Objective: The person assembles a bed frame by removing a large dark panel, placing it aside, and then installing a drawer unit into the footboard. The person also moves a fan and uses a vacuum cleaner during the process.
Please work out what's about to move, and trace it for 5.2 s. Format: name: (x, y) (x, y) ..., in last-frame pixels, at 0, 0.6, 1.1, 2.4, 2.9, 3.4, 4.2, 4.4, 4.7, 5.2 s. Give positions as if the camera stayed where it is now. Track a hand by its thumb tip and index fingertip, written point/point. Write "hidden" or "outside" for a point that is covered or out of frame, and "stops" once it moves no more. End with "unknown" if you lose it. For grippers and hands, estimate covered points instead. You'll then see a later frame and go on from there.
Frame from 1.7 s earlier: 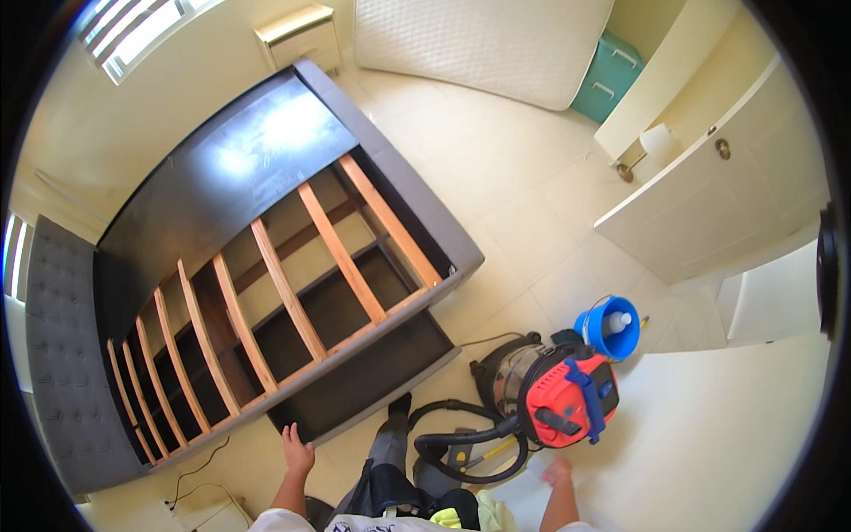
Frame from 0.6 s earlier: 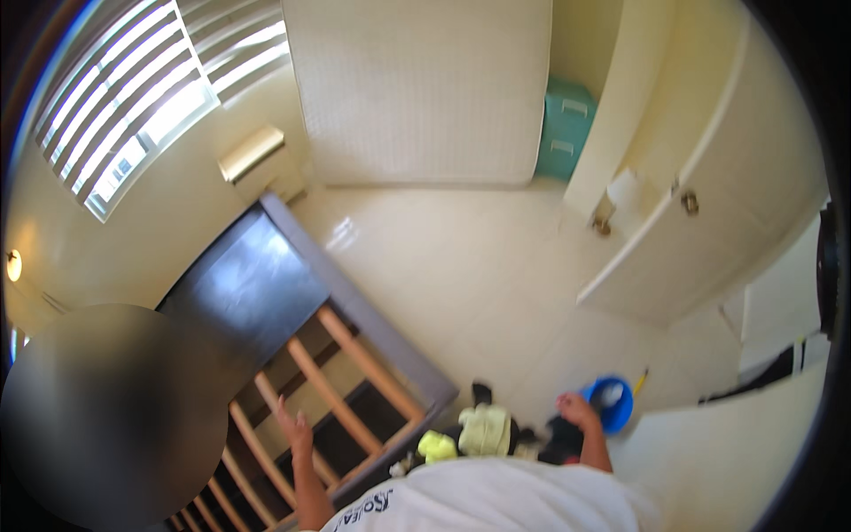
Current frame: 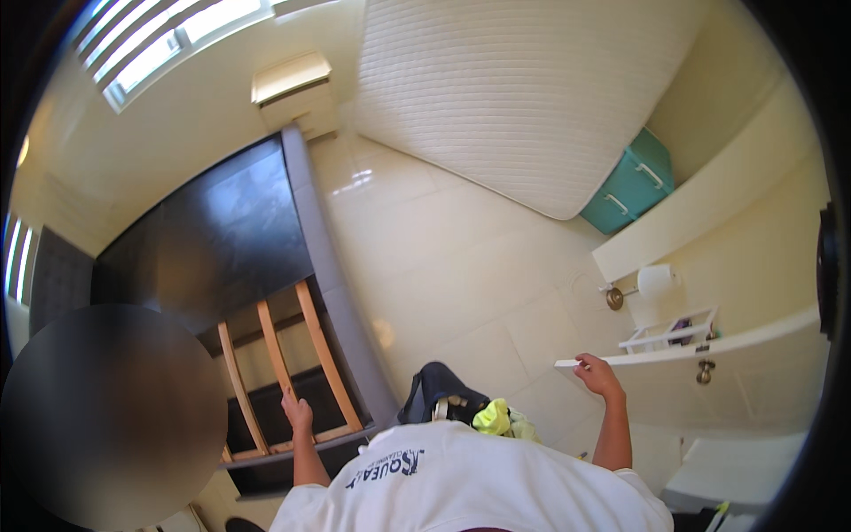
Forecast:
large black panel with brown underside: (239, 229) (239, 229) (239, 229) (212, 230) (205, 227) (179, 174) (165, 120) (169, 117) (175, 103) (273, 17)
left hand: (300, 402)/(286, 387) (298, 342)/(284, 337) (288, 311)/(276, 315) (275, 265)/(281, 281) (267, 253)/(272, 256) (222, 216)/(221, 221) (161, 216)/(147, 243) (128, 221)/(107, 233) (119, 175)/(111, 180) (173, 37)/(161, 17)
right hand: (576, 371)/(580, 361) (540, 243)/(541, 238) (419, 130)/(417, 127) (348, 132)/(348, 132) (338, 144)/(336, 143) (258, 159)/(240, 147) (201, 101)/(200, 93) (194, 83)/(192, 73) (212, 56)/(215, 47) outside

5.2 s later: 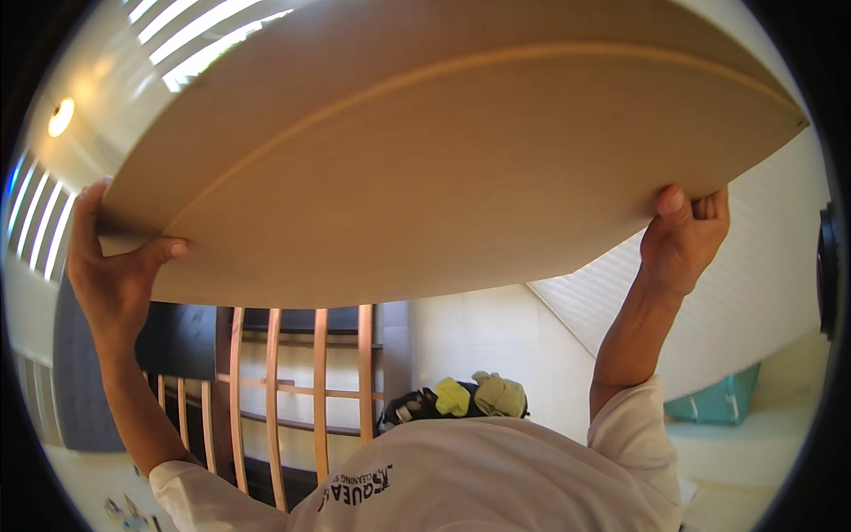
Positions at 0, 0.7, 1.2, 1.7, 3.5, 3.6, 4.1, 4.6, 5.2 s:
large black panel with brown underside: (425, 180) (454, 391) (466, 397) (492, 415) (551, 469) (556, 472) (589, 497) (592, 501) (613, 498)
left hand: (171, 243)/(114, 182) (412, 328)/(405, 322) (454, 368)/(456, 366) (483, 381)/(491, 379) (540, 427)/(545, 427) (545, 432)/(550, 432) (579, 468)/(582, 469) (584, 471)/(586, 471) (615, 469)/(617, 470)
right hand: (678, 184)/(685, 142) (547, 450)/(567, 446) (501, 443)/(510, 446) (512, 449)/(525, 452) (556, 482)/(556, 481) (559, 487)/(559, 485) (575, 519)/(577, 517) (581, 516)/(581, 514) (604, 516)/(604, 513)

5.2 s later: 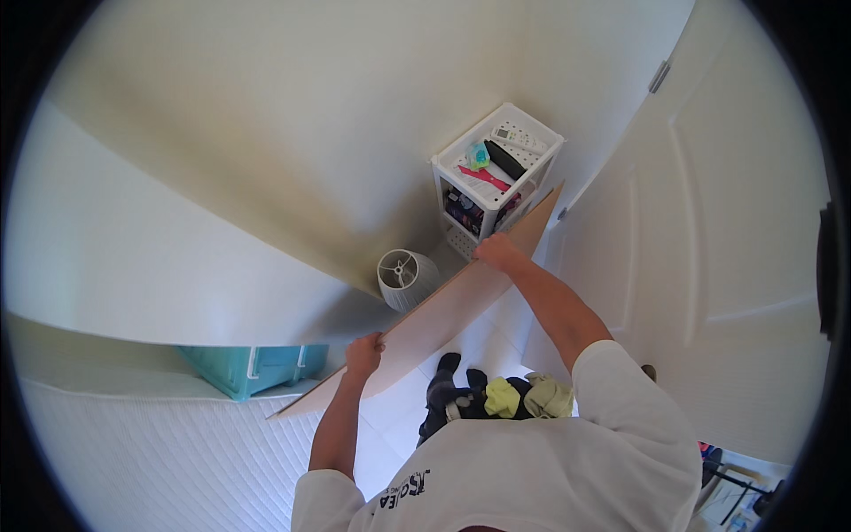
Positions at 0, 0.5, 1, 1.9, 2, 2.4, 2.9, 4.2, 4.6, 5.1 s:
large black panel with brown underside: (432, 319) (431, 284) (437, 285) (583, 331) (583, 331) hidden hidden hidden hidden hidden
left hand: (383, 347)/(381, 337) (370, 324)/(368, 314) (363, 317)/(361, 302) (566, 385)/(595, 376) (581, 417)/(610, 414) (613, 498)/(633, 506) outside outside outside outside
right hand: (486, 258)/(481, 260) (484, 254)/(475, 243) (531, 354)/(531, 340) (504, 517)/(509, 517) (490, 527)/(494, 528) outside outside outside outside outside

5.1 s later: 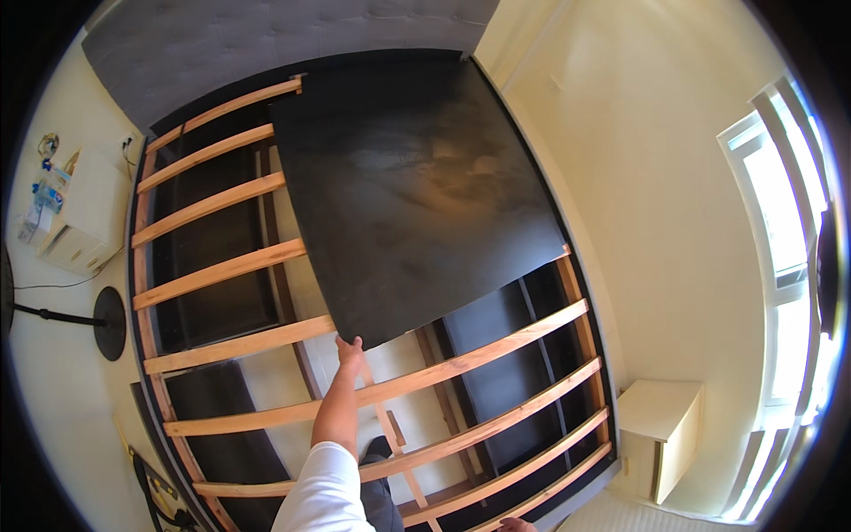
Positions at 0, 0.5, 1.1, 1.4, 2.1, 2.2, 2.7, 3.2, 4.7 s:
large black panel with brown underside: (412, 193) (433, 182) (437, 186) (432, 223) (566, 360) (556, 392) (607, 460) (618, 446) outside
left hand: (364, 338)/(346, 334) (360, 281)/(340, 274) (366, 276)/(363, 276) (382, 376)/(378, 363) (307, 388)/(265, 341) (311, 376)/(324, 352) outside outside unknown
right hand: (500, 531)/(502, 524) (497, 531)/(499, 525) (479, 470)/(482, 446) (438, 422)/(438, 387) outside outside outside unknown

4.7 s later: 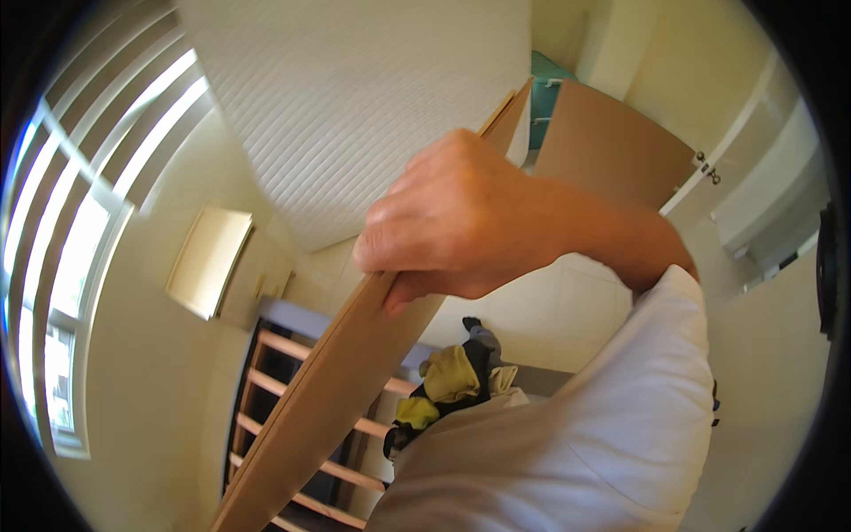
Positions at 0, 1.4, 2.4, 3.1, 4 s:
large black panel with brown underside: (366, 339) (615, 124) (654, 140) (661, 159) (676, 186)
left hand: outside (566, 116)/(569, 110) (629, 119)/(633, 118) (643, 128)/(646, 125) (657, 206)/(666, 212)
right hand: (405, 297)/(399, 257) (644, 138)/(646, 135) (667, 180)/(669, 182) (621, 217)/(619, 223) (551, 252)/(546, 255)

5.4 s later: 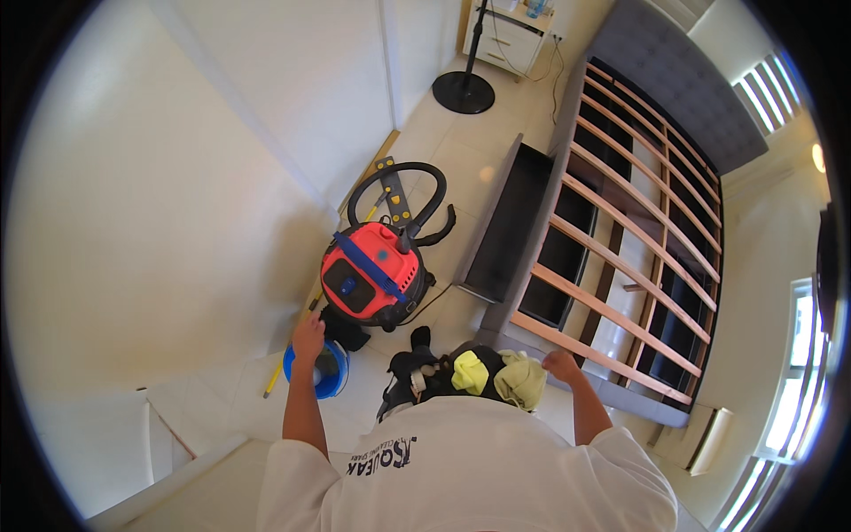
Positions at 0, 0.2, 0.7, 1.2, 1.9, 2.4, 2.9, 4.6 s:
black drawer with gray front: (505, 223) (505, 223) (505, 223) (505, 223) (512, 221) (500, 228) (486, 206) (464, 209)
left hand: (322, 323)/(319, 317) (337, 281)/(334, 269) (383, 252)/(370, 234) (364, 261)/(344, 242) (357, 256)/(336, 238) (365, 253)/(337, 239) (360, 256)/(333, 242) (352, 266)/(326, 257)
right hand: (546, 365)/(547, 364) (551, 370)/(551, 370) (529, 266)/(531, 269) (502, 246)/(503, 246) (489, 231)/(498, 230) (478, 227)/(480, 227) (453, 207)/(461, 207) (432, 261)/(429, 250)

